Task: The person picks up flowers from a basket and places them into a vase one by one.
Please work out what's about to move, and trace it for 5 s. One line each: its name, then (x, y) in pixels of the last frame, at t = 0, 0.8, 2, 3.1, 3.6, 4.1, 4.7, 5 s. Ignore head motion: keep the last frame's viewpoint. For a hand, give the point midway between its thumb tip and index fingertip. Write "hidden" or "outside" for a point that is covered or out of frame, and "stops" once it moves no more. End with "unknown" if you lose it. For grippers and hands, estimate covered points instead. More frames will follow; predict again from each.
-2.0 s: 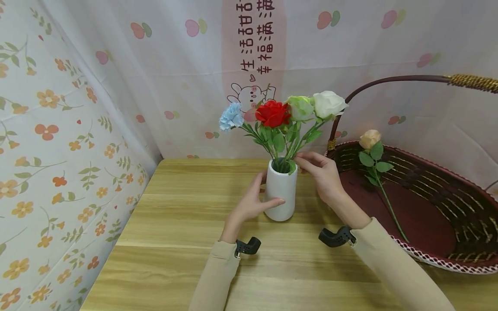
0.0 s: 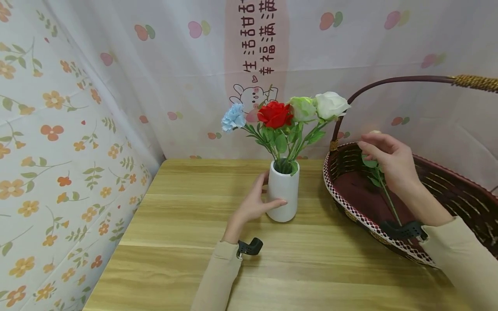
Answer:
peach rose with green stem: (380, 176) (380, 176) (380, 176) (380, 176) (378, 172) (389, 159) (395, 147) (389, 145)
right hand: (366, 140) (401, 141) (391, 173) (386, 182) (384, 172) (390, 157) (402, 142) (396, 139)

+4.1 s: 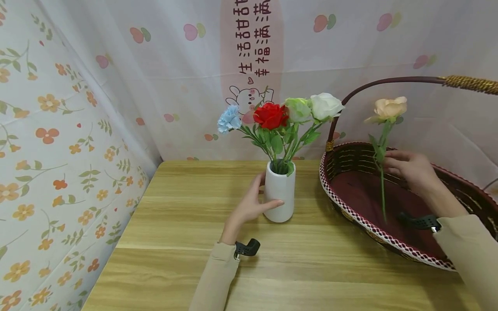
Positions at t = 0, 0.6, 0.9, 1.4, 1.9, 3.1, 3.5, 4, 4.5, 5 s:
peach rose with green stem: (382, 158) (387, 147) (381, 145) (368, 145) (349, 152) (356, 120) (351, 117) (333, 130) (321, 138) (314, 143)
right hand: (385, 157) (395, 142) (389, 139) (374, 140) (355, 148) (363, 112) (358, 111) (336, 126) (320, 138) (310, 150)

